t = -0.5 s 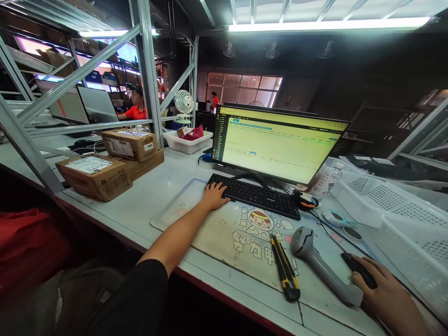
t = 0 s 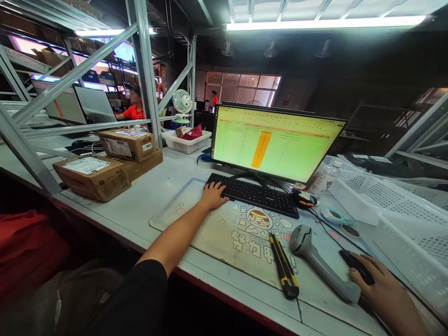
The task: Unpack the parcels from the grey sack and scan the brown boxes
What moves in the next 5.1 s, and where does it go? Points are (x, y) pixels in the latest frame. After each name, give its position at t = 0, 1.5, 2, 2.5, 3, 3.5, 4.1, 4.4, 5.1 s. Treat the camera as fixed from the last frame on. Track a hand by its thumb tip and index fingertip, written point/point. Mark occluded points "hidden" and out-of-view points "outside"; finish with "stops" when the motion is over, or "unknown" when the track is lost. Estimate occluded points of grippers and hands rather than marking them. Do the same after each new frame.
grey woven sack: (74, 301) (74, 301) (74, 301) (74, 301) (74, 301) (74, 301) outside outside outside
brown cardboard box: (127, 144) (127, 144) (127, 144) (127, 144) (120, 141) (103, 141) hidden hidden hidden
left hand: (228, 198)/(225, 186) (228, 197)/(225, 186) (174, 171)/(171, 163) (110, 178)/(100, 169) (106, 176)/(98, 168) (108, 176)/(101, 168) (52, 305)/(60, 303) (80, 325)/(82, 329) unknown

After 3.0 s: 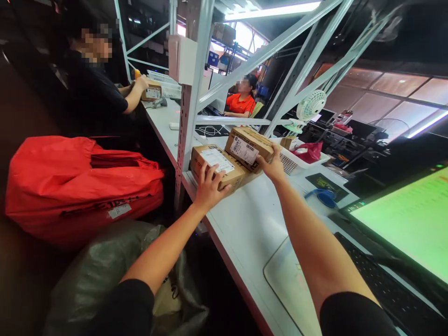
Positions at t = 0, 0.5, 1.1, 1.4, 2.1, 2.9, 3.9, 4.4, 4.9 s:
grey woven sack: (112, 275) (112, 275) (129, 300) (127, 290) (125, 291) (122, 293) (124, 296) (120, 291) (117, 311)
small brown labelled parcel: hidden hidden (157, 261) (157, 261) (162, 272) (169, 289) (114, 292) (122, 315) (122, 315)
brown cardboard box: (250, 148) (241, 146) hidden hidden hidden hidden hidden hidden hidden
left hand: (228, 184)/(225, 172) (229, 184)/(226, 172) (153, 266)/(156, 265) (158, 286)/(157, 289) unknown
right hand: (257, 155)/(271, 145) (247, 155)/(259, 147) (249, 274)/(253, 244) (233, 284)/(241, 251) (234, 286)/(243, 253) (235, 284)/(243, 254) (235, 284)/(242, 254) (235, 285)/(242, 255) (235, 288)/(242, 255)

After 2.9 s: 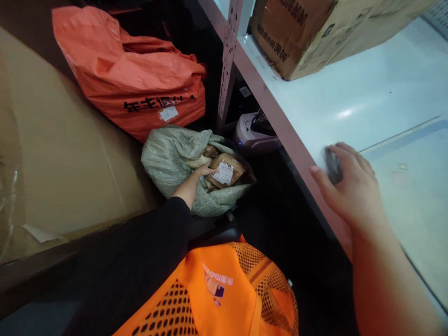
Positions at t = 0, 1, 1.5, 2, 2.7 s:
small brown labelled parcel: (226, 171) (188, 153) (204, 153) stops
left hand: (219, 171)/(215, 163) (177, 151)/(171, 148) (202, 195)/(200, 186) (200, 225)/(198, 231) (203, 193)/(208, 193)
right hand: (312, 167)/(327, 145) (312, 168)/(324, 146) (311, 169)/(323, 147) (314, 169)/(325, 145) (225, 200)/(229, 198)

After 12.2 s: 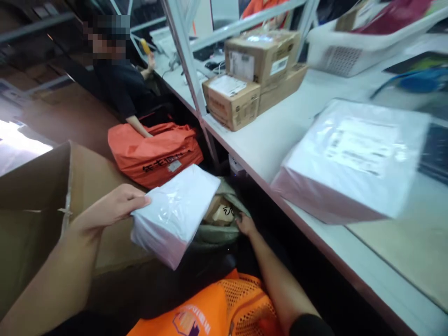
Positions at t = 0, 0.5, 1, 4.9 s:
grey woven sack: (221, 219) (207, 224) (198, 211) (194, 189)
white wrapped parcel: (175, 213) (280, 132) (271, 138) (271, 138)
left hand: (152, 205)/(130, 215) (239, 112)/(220, 125) (221, 180)/(220, 187) unknown
right hand: (236, 220)/(238, 214) (240, 221)/(241, 218) (233, 227)/(235, 218) (224, 224)/(227, 225)

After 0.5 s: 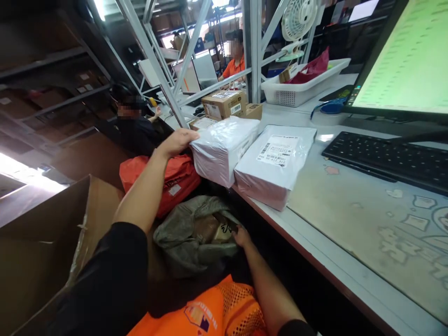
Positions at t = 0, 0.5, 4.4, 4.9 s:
grey woven sack: (197, 233) (192, 225) (191, 209) (190, 212)
left hand: (199, 139)/(190, 148) (209, 193)/(209, 201) unknown
right hand: (230, 231)/(232, 229) (226, 240)/(229, 231) (218, 238)/(222, 241) (217, 238)/(222, 241)

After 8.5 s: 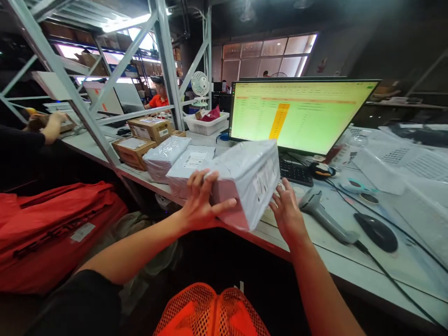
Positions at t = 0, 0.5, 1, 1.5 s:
white wrapped parcel: (246, 182) (245, 193) (248, 194) (221, 183)
left hand: (231, 219)/(237, 198) (227, 218)/(230, 196) (167, 161)/(166, 157) (161, 160)/(160, 156)
right hand: (285, 192)/(282, 180) (268, 191)/(269, 182) (264, 198)/(274, 183) (228, 185)/(243, 174)

